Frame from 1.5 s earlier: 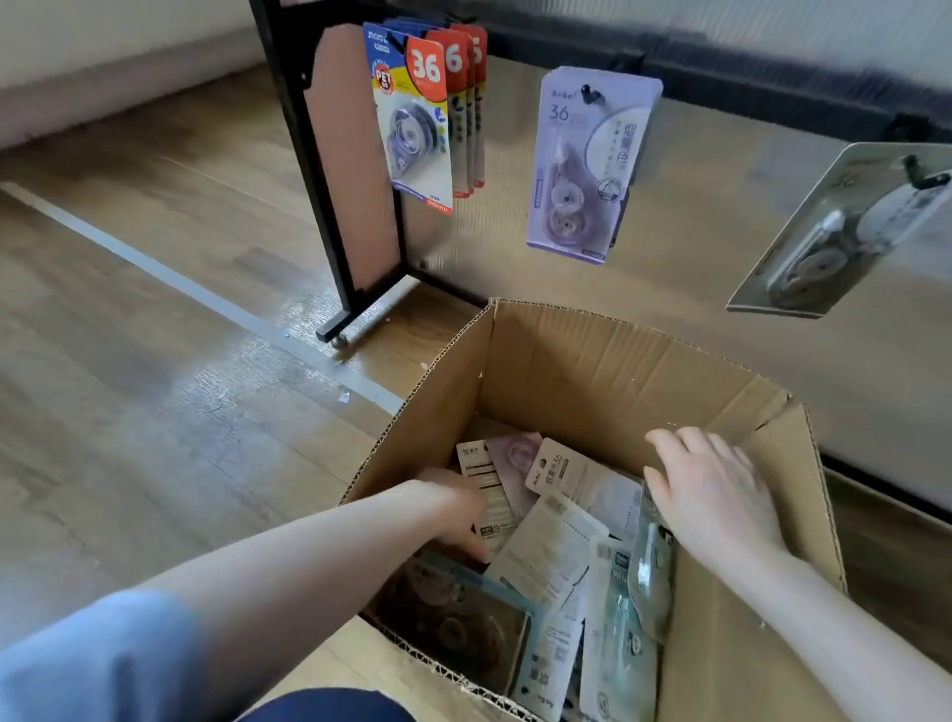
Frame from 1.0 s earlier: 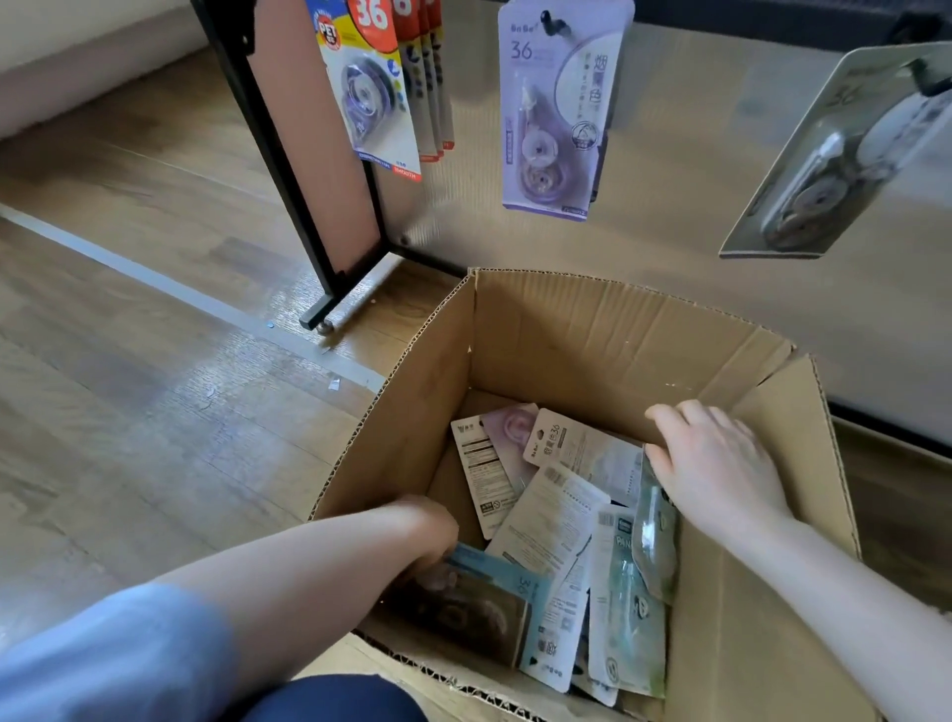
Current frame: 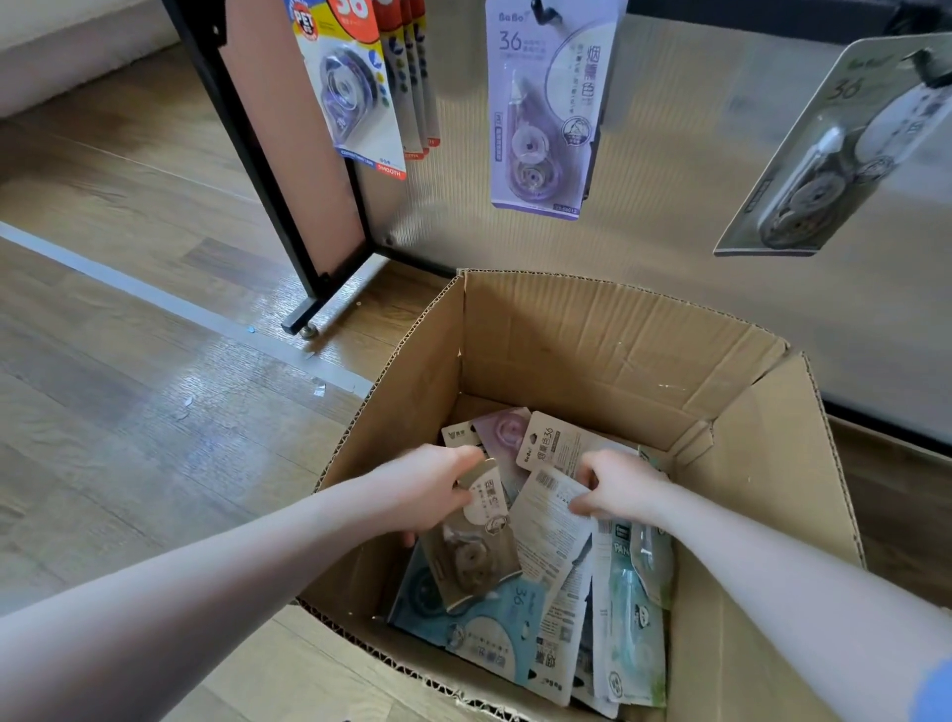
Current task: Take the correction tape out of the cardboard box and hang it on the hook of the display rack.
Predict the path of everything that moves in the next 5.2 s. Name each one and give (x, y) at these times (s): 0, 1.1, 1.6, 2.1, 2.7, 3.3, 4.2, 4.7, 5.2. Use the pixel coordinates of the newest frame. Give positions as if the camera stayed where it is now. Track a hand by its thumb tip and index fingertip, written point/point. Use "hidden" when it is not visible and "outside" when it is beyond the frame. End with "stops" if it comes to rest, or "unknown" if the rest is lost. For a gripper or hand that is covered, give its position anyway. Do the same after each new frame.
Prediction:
grey correction tape pack: (470, 539) (457, 511) (495, 445) (510, 344) (431, 205) (370, 206) (476, 194) (799, 226) (875, 214)
purple correction tape pack: (550, 524) (546, 529) (600, 437) (650, 364) (576, 144) (538, 129) (548, 110) stops
left hand: (469, 488)/(482, 466) (440, 470)/(459, 447) (485, 415)/(487, 412) (499, 286)/(507, 292) (395, 89)/(409, 100) (329, 92)/(338, 104) (444, 75)/(452, 77) (866, 65)/(758, 163) (919, 77)/(892, 120)
right hand: (566, 510)/(579, 493) (564, 544)/(549, 511) (603, 428)/(615, 436) (649, 342)/(648, 337) (584, 94)/(583, 110) (563, 59)/(556, 84) (722, 146)/(721, 151) outside outside

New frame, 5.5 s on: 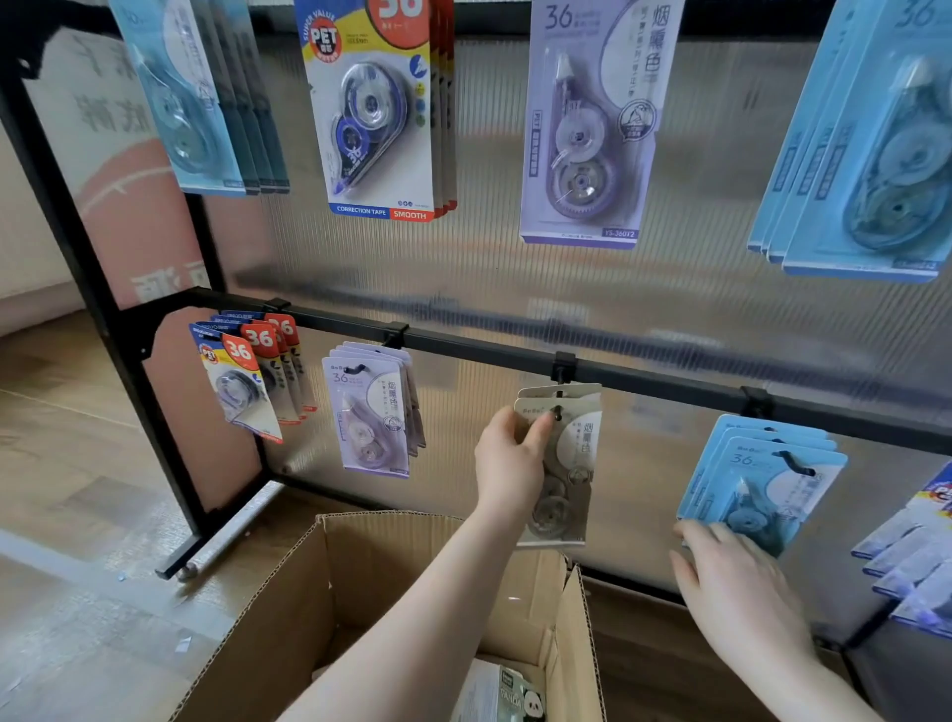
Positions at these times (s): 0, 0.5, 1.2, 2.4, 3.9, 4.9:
grey correction tape pack: (559, 470) (550, 442) stops
purple correction tape pack: (480, 694) (480, 694) (480, 694) (480, 694) (480, 694) (453, 682)
pink correction tape pack: (315, 717) (315, 717) (315, 717) outside (319, 716) outside
left hand: (547, 409)/(544, 427) (520, 414)/(504, 410) (361, 608)/(356, 545) outside/(363, 699) outside/(310, 714) outside/(326, 715)
right hand: (659, 537)/(658, 511) (647, 532)/(646, 513) (479, 587)/(485, 556) (486, 627)/(492, 600) (490, 629)/(492, 602) (452, 704)/(452, 660)

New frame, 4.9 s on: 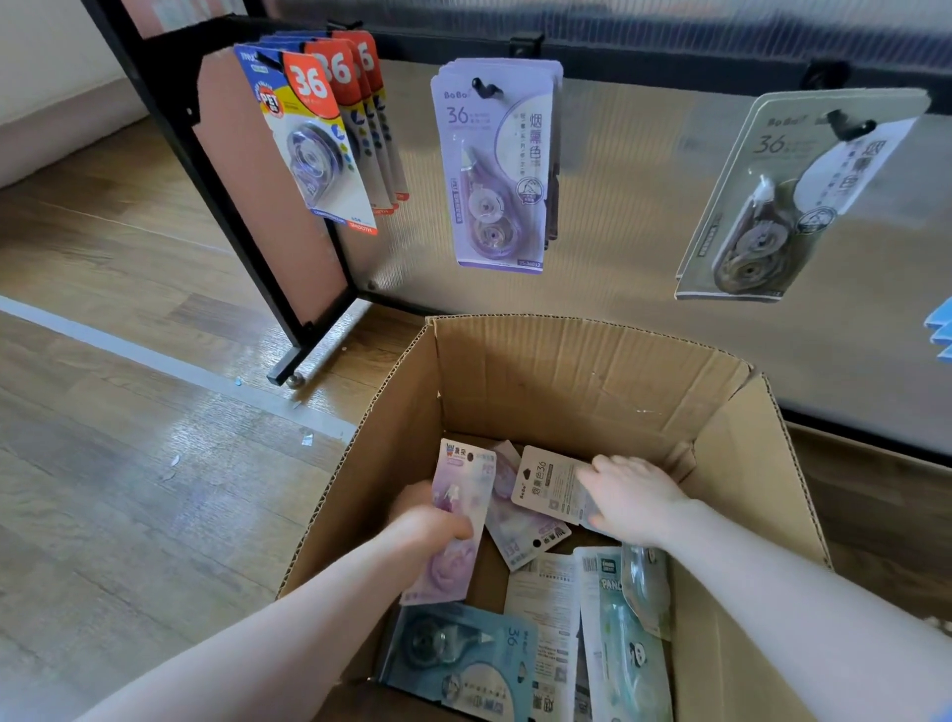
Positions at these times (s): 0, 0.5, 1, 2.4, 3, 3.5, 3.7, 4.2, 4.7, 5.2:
purple correction tape pack: (562, 487) (558, 478) (569, 433) (527, 212) (481, 197) (500, 202) (503, 191) (493, 189) stops
pink correction tape pack: (451, 521) (449, 504) (456, 485) (340, 257) (336, 258) (353, 255) (348, 241) (347, 196) hidden hidden
left hand: (471, 525)/(457, 506) (469, 503)/(449, 489) (479, 484)/(463, 466) (386, 287)/(374, 272) (382, 278)/(362, 259) (394, 276)/(370, 241) (383, 264)/(374, 237) (380, 258)/(370, 230) unknown
right hand: (583, 506)/(577, 469) (568, 494)/(555, 460) (564, 425)/(571, 424) (529, 148)/(535, 187) (488, 122)/(486, 155) (510, 126)/(520, 163) (512, 128)/(522, 166) (665, 153)/(673, 100) unknown

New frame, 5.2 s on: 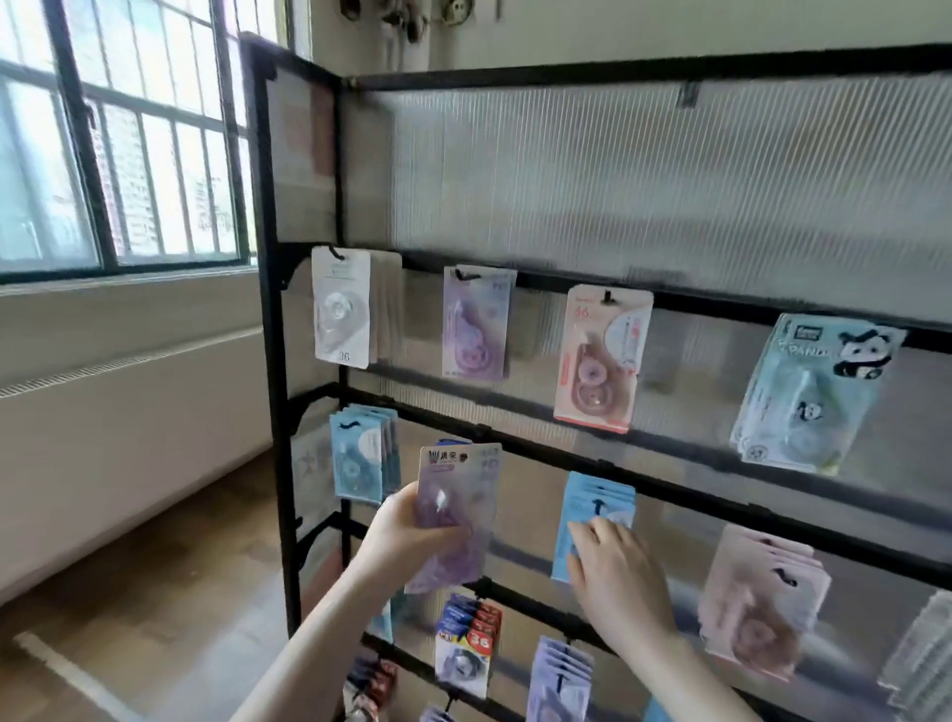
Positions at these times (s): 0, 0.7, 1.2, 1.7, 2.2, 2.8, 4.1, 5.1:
pink correction tape pack: (454, 515) (432, 372) (450, 339) (461, 335) (472, 328) (472, 328) hidden hidden
left hand: (466, 541)/(457, 518) (439, 369)/(426, 350) (454, 320)/(441, 305) (462, 325)/(448, 316) (423, 363)/(403, 332) (438, 577)/(421, 535) outside outside
right hand: (579, 587)/(579, 563) (546, 501)/(546, 474) (533, 411)/(530, 397) (550, 448)/(550, 428) (570, 472)/(573, 449) (580, 631)/(593, 584) outside outside

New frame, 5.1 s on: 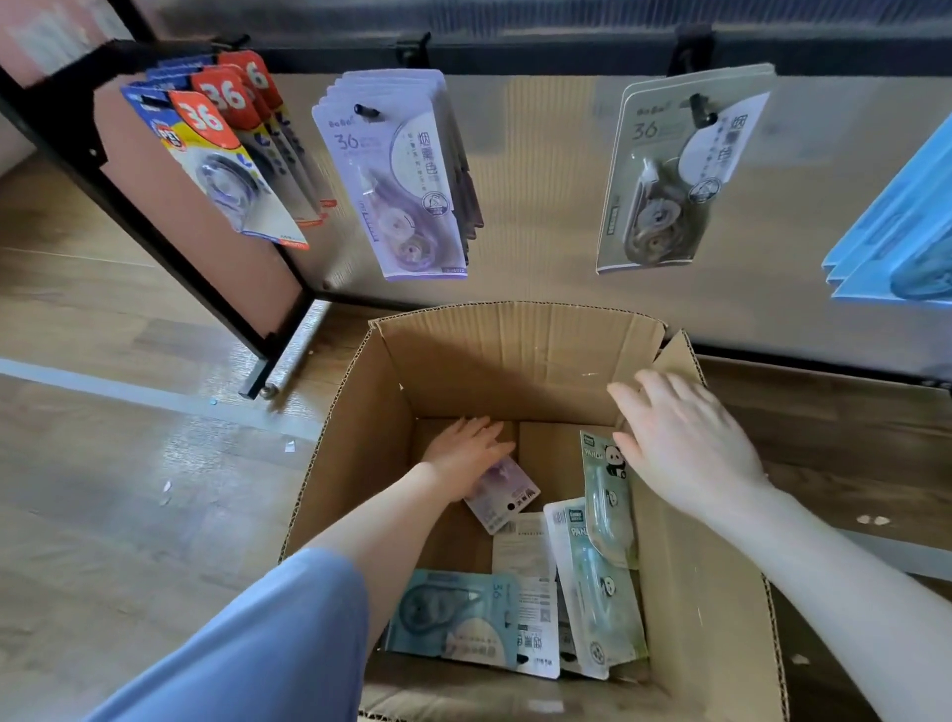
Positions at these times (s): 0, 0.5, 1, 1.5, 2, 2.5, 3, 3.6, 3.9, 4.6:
pink correction tape pack: (495, 488) (465, 486) (484, 441) (457, 437) (438, 443) (428, 444) (424, 447) (423, 446) (427, 433) (353, 290)
green panda correction tape pack: (607, 497) (607, 497) (607, 497) (607, 497) (609, 501) (601, 499) (582, 511) (569, 509) (576, 466) (604, 289)
left hand: (470, 483)/(511, 434) (481, 501)/(483, 452) (501, 429)/(468, 423) (466, 405)/(435, 414) (450, 399)/(418, 413) (440, 408)/(416, 412) (433, 413)/(411, 413) (433, 415)/(410, 414) (435, 407)/(410, 410) (372, 252)/(339, 278)
right hand: (612, 424)/(610, 385) (621, 429)/(619, 389) (623, 427)/(621, 394) (638, 449)/(639, 426) (602, 449)/(607, 437) (584, 443)/(595, 440) (536, 477)/(585, 457) (536, 448)/(549, 433) unknown

